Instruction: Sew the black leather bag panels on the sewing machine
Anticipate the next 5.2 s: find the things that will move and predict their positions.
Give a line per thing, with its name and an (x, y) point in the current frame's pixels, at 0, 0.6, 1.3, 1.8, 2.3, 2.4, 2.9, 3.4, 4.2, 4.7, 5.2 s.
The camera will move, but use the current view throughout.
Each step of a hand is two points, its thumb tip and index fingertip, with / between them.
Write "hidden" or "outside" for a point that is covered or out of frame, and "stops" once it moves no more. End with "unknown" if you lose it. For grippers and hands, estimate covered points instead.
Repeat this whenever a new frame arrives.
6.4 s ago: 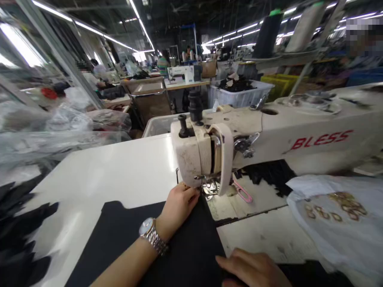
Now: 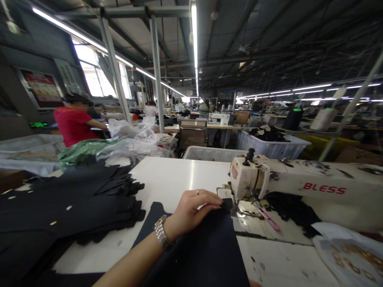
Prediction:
black leather bag panel: (194, 255) (206, 108) (199, 155) hidden hidden hidden hidden hidden hidden hidden hidden
black leather bag panel: (63, 207) (63, 207) outside (114, 253) (196, 251) (199, 252) (211, 246) (211, 246) (211, 245) (206, 246) (206, 246)
small black leather strip: hidden hidden hidden hidden hidden hidden hidden hidden (280, 207) (258, 239) (256, 240)
left hand: (217, 206)/(222, 207) (49, 215)/(50, 210) (52, 230)/(61, 228) (144, 280)/outside (253, 283)/(254, 257) (244, 268)/(245, 239) (237, 237)/(241, 218) (236, 233)/(241, 222) (243, 236)/(255, 233) (261, 237)/(260, 243) (256, 239)/(256, 241)

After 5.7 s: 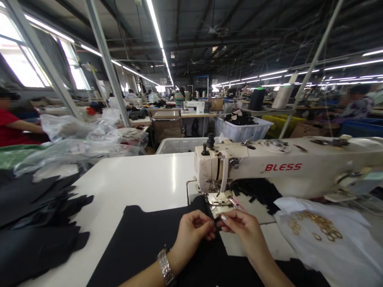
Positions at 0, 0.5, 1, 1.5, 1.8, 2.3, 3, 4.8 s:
black leather bag panel: (165, 255) (165, 255) (165, 255) (165, 255) (165, 255) (165, 255) (165, 255) (170, 246)
small black leather strip: (216, 224) (214, 224) (216, 223) (216, 231) (215, 227) (216, 223) (215, 224) (205, 199)
gold metal ring: (220, 221) (214, 224) (219, 221) (216, 229) (214, 224) (214, 221) (214, 223) hidden
left hand: (217, 221)/(211, 224) (218, 223)/(215, 225) (214, 218)/(219, 223) (218, 233)/(216, 227) (217, 229)/(212, 228) (216, 225)/(211, 225) (217, 226)/(211, 221) (206, 206)/(206, 209)
right hand: (221, 217)/(221, 219) (214, 226)/(214, 218) (219, 224)/(223, 220) (216, 231)/(220, 229) (214, 227)/(216, 230) (218, 220)/(217, 225) (217, 223)/(215, 226) unknown

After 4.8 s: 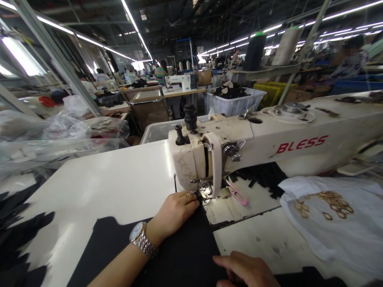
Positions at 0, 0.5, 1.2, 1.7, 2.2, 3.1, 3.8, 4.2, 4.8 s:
black leather bag panel: (159, 259) (160, 261) (158, 265) (158, 266) (160, 266) (161, 268) (161, 263) (153, 272) (127, 257)
small black leather strip: (197, 196) (197, 196) (197, 194) (196, 193) (196, 193) (197, 194) (195, 192) (184, 195) hidden
left hand: (198, 205)/(198, 207) (193, 201)/(197, 205) (192, 196)/(196, 198) (192, 194)/(195, 197) (193, 194)/(195, 199) (193, 194)/(195, 198) (192, 193)/(195, 197) (180, 202)/(186, 201) (76, 174)/(82, 174)

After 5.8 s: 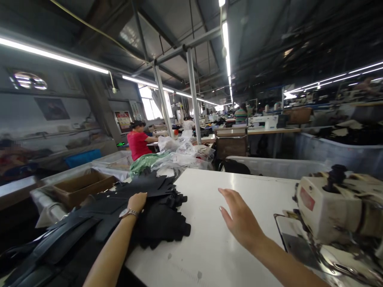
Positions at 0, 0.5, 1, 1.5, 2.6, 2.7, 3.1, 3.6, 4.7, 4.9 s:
black leather bag panel: (117, 207) (163, 238) (259, 283) outside outside outside outside stops
left hand: (148, 196)/(146, 195) (189, 261)/(207, 242) outside outside outside outside outside outside outside outside
right hand: (226, 203)/(219, 188) (235, 232)/(235, 214) outside outside outside outside outside unknown

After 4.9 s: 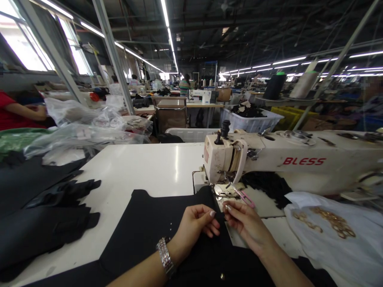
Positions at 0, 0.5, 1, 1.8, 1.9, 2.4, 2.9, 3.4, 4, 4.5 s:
small black leather strip: (217, 213) (215, 212) (215, 211) (216, 213) (217, 213) (218, 224) (216, 213) (216, 216) stops
gold metal ring: (226, 208) (223, 212) (220, 211) (219, 210) (220, 212) (217, 221) (212, 212) (212, 213) (214, 217) (211, 217)
left hand: (218, 211)/(216, 217) (216, 208)/(214, 215) (216, 208)/(213, 214) (217, 211)/(222, 218) (218, 214)/(222, 218) (222, 226)/(213, 224) (216, 215)/(206, 217) (216, 216)/(207, 217) (217, 221)/(210, 221) (214, 219)/(207, 223)
right hand: (225, 206)/(222, 205) (222, 209)/(221, 213) (219, 209)/(218, 210) (218, 211)/(218, 214) (219, 211)/(220, 214) (215, 222)/(221, 222) (222, 215)/(217, 211) (219, 220)/(215, 218) (220, 218)/(216, 216) (219, 221)/(214, 218)

